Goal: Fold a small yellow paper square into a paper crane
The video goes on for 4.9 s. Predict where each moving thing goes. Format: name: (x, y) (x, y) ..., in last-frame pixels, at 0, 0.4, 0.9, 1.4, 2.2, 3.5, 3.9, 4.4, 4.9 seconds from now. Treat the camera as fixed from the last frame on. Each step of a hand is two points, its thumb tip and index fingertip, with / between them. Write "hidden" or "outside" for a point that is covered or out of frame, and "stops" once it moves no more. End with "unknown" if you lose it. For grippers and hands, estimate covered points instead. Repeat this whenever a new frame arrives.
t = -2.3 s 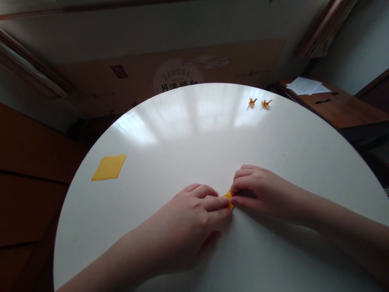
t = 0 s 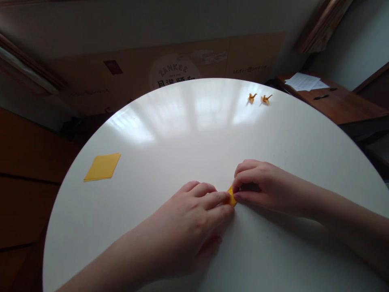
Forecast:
folded yellow origami paper: (232, 196) (231, 195) (233, 195) (233, 199) (227, 201) stops
left hand: (222, 235)/(238, 220) (225, 238)/(239, 212) (229, 237)/(236, 214) (226, 233)/(233, 227) (221, 225)/(231, 215) (220, 231)/(232, 221) (218, 239)/(234, 224) (219, 235)/(226, 238) (220, 237)/(236, 229)
right hand: (238, 194)/(236, 198) (239, 194)/(237, 198) (237, 194)/(235, 196) (241, 194)/(237, 196) (239, 204)/(235, 201) (239, 203)/(239, 208) (236, 203)/(238, 208) (233, 201)/(237, 208) (230, 200)/(235, 206)

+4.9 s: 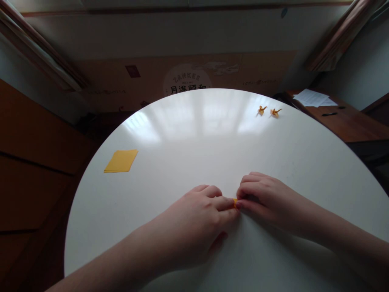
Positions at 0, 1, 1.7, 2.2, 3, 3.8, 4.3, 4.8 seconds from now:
left hand: (228, 234)/(243, 229) (230, 231)/(238, 226) (229, 232)/(241, 220) (229, 232)/(239, 225) (228, 231)/(241, 222) stops
right hand: (237, 203)/(242, 209) (238, 200)/(242, 209) (243, 200)/(244, 200) (246, 196)/(245, 200) (248, 195)/(240, 196) (242, 200)/(228, 180) (245, 194)/(227, 172) (247, 194)/(231, 182)

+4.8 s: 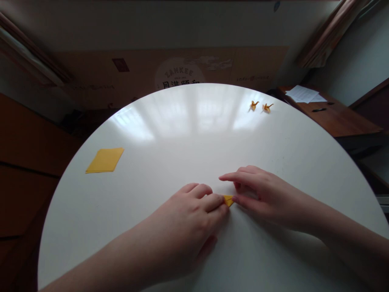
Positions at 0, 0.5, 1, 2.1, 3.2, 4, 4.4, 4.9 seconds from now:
folded yellow origami paper: (228, 200) (229, 198) (222, 201) (219, 197) (221, 162) (223, 164) (225, 164) (228, 166)
left hand: (218, 235)/(231, 221) (226, 239)/(234, 215) (219, 239)/(230, 219) (187, 160)/(191, 159) (228, 165)/(234, 172) (225, 169)/(216, 165) (219, 172)/(226, 161) (226, 176)/(234, 180)
right hand: (238, 193)/(221, 181) (233, 193)/(218, 179) (232, 196)/(220, 189) (225, 200)/(221, 199) (232, 171)/(223, 173) (226, 175)/(220, 176) (229, 176)/(220, 174) (231, 177)/(223, 179)

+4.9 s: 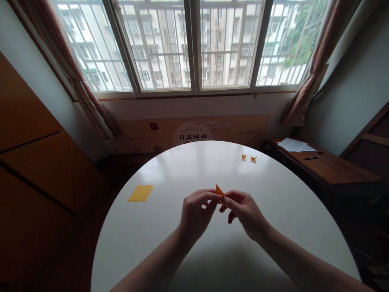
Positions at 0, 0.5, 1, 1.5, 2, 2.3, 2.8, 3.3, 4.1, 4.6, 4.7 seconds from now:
folded yellow origami paper: (219, 193) (221, 195) (221, 196) (222, 197) (220, 198) (219, 198) (219, 199) (218, 201) (220, 204) stops
left hand: (218, 198)/(222, 200) (219, 198)/(225, 200) (219, 194)/(219, 197) (221, 195)/(220, 199) (220, 197)/(219, 201) (219, 197)/(219, 201) (218, 201)/(218, 205) (217, 203)/(218, 206) (220, 207)/(219, 208) (217, 208)/(219, 209) (216, 208)/(218, 209)
right hand: (220, 198)/(218, 201) (223, 193)/(218, 200) (222, 194)/(218, 200) (221, 196)/(217, 200) (221, 196)/(215, 201) (219, 197)/(216, 201) (219, 200)/(217, 204) (219, 203)/(220, 204) (223, 208)/(223, 208) stops

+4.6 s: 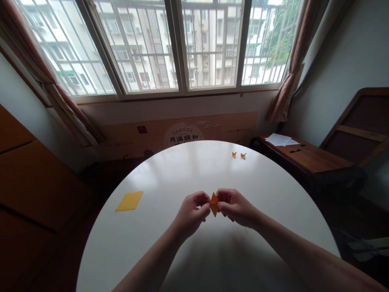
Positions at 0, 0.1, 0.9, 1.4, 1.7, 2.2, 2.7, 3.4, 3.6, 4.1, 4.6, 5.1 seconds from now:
folded yellow origami paper: (214, 204) (213, 205) (213, 205) (214, 204) (213, 205) (214, 203) (216, 201) (212, 194) (212, 194) (210, 197) stops
left hand: (209, 209)/(211, 209) (208, 209)/(210, 209) (210, 209)/(212, 211) (213, 209)/(213, 210) (212, 211)/(213, 213) (216, 208)/(214, 210) (217, 202)/(213, 206) (213, 197)/(211, 201) (215, 201)/(214, 199) (210, 194)/(210, 202) (206, 201)/(209, 197) (208, 199)/(210, 198)
right hand: (218, 207)/(217, 208) (217, 207)/(216, 208) (216, 210)/(217, 211) (218, 210)/(219, 211) (218, 212)/(216, 213) (217, 209)/(217, 211) (216, 203)/(217, 206) (212, 199)/(213, 202) (213, 198)/(214, 203) (211, 202)/(212, 206) (211, 199)/(210, 203) (213, 196)/(211, 201)

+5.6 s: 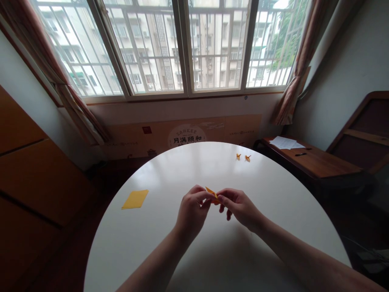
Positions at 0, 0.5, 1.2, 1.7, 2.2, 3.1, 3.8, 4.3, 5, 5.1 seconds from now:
folded yellow origami paper: (213, 196) (213, 194) (213, 194) (214, 197) (214, 195) (218, 195) (221, 201) (222, 203) stops
left hand: (212, 199)/(218, 202) (215, 200)/(218, 201) (210, 200)/(214, 200) (210, 203)/(212, 204) (208, 198)/(210, 201) (213, 198)/(217, 197) (221, 205)/(226, 209) (221, 206)/(224, 211) (217, 203)/(217, 194) (217, 203)/(218, 197)
right hand: (217, 197)/(214, 200) (217, 198)/(212, 200) (217, 200)/(210, 199) (216, 200)/(213, 200) (216, 201)/(213, 200) (217, 198)/(215, 200) (221, 191)/(220, 206) (221, 193)/(221, 209) (220, 195)/(218, 210) (220, 196)/(218, 212)

